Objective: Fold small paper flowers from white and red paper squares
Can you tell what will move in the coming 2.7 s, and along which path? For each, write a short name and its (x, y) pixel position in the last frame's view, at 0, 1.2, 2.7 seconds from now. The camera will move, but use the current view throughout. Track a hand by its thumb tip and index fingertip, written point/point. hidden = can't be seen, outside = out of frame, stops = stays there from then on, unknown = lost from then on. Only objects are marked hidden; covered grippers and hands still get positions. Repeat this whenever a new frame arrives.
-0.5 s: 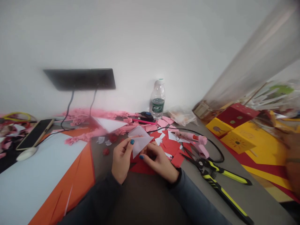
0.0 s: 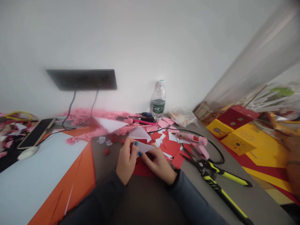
white paper square: (143, 148) (140, 152) (140, 158)
left hand: (136, 143)/(137, 147) (137, 144)/(135, 151) (150, 155)/(144, 166)
right hand: (140, 151)/(140, 158) (145, 147)/(151, 159) (150, 165)/(154, 178)

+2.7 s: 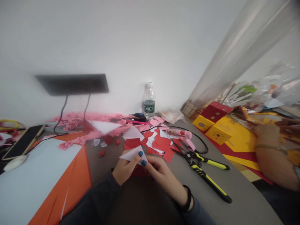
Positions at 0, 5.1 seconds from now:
white paper square: (134, 155) (127, 146)
left hand: (142, 151)/(138, 162) (140, 150)/(141, 168)

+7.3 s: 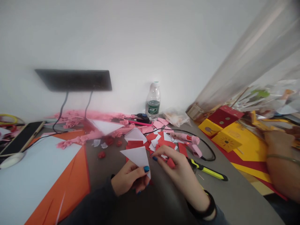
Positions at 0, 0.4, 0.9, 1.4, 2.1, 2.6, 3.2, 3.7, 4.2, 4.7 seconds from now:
white paper square: (138, 156) (132, 149) (135, 137) (137, 145) (138, 147) (134, 144) (136, 146) (135, 147) (133, 155) (133, 153)
left hand: (150, 166)/(147, 183) (146, 154)/(144, 171) (132, 140)/(131, 140) (133, 143)/(135, 142) (136, 146)/(136, 140) (133, 143)/(133, 139) (130, 144)/(133, 148) (135, 146)/(135, 143) (134, 145)/(134, 148) (132, 144)/(131, 148)
right hand: (157, 156)/(154, 160) (154, 137)/(151, 138) (137, 140)/(143, 145) (141, 144)/(146, 149) (144, 135)/(145, 140) (137, 142)/(139, 142) (145, 139)/(142, 144) (139, 142)/(138, 135) (134, 146)/(138, 150) (137, 143)/(137, 151)

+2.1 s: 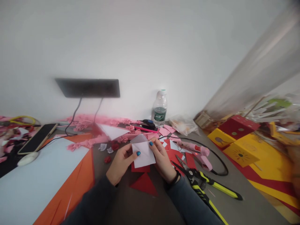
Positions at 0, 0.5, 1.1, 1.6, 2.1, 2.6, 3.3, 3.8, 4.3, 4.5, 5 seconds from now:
white paper square: (143, 154) (140, 151) (142, 153) (141, 154) (138, 162) (139, 160) (138, 161) (138, 167) (140, 163) (142, 161) (142, 158)
left hand: (142, 153)/(142, 147) (139, 149)/(139, 145) (136, 151)/(139, 155) (141, 153)/(141, 150) (140, 152)/(140, 155) (138, 151)/(137, 155) (138, 151)/(137, 154) (137, 150)/(134, 159) (141, 152)/(141, 161) (144, 155)/(144, 159) (149, 163)/(146, 162)
right hand: (150, 142)/(151, 147) (143, 149)/(145, 149) (151, 146)/(148, 151) (145, 149)/(145, 142) (140, 153)/(144, 157) (143, 151)/(143, 158) (143, 150)/(145, 159) (140, 155)/(145, 165) (144, 151)/(147, 161) (145, 150)/(147, 159) (146, 149)/(147, 158)

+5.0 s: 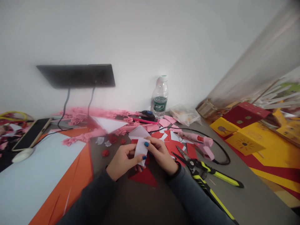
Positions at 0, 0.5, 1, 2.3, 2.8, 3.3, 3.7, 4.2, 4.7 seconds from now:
white paper square: (141, 151) (143, 148) (146, 146) (146, 151) (147, 150) (146, 149) (140, 139) (137, 142) (142, 145)
left hand: (148, 156)/(146, 154) (148, 153)/(146, 154) (148, 153)/(148, 164) (142, 149)/(141, 160) (145, 158)/(141, 167) (141, 148)/(140, 153) (133, 141)/(135, 139) (134, 141)/(136, 147) (130, 142)/(138, 141)
right hand: (145, 141)/(146, 151) (146, 138)/(147, 147) (148, 136)/(149, 145) (148, 138)/(149, 147) (148, 137)/(149, 147) (148, 137)/(149, 146) (140, 143)/(143, 148) (143, 141)/(148, 145) (149, 140)/(149, 145)

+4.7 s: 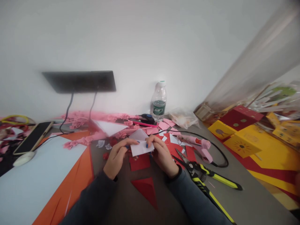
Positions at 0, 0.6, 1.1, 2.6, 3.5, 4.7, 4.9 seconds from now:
white paper square: (142, 148) (140, 150) (138, 155) (138, 156) (145, 158) stops
left hand: (130, 145)/(138, 144) (141, 148)/(142, 151) (139, 147)/(143, 148) (139, 147)/(141, 154) (141, 151)/(141, 160) (145, 152)/(141, 167) (146, 156)/(141, 169)
right hand: (149, 143)/(149, 148) (143, 143)/(144, 147) (141, 147)/(143, 151) (145, 144)/(145, 155) (146, 141)/(148, 151) (147, 140)/(150, 150) (148, 139)/(150, 148)

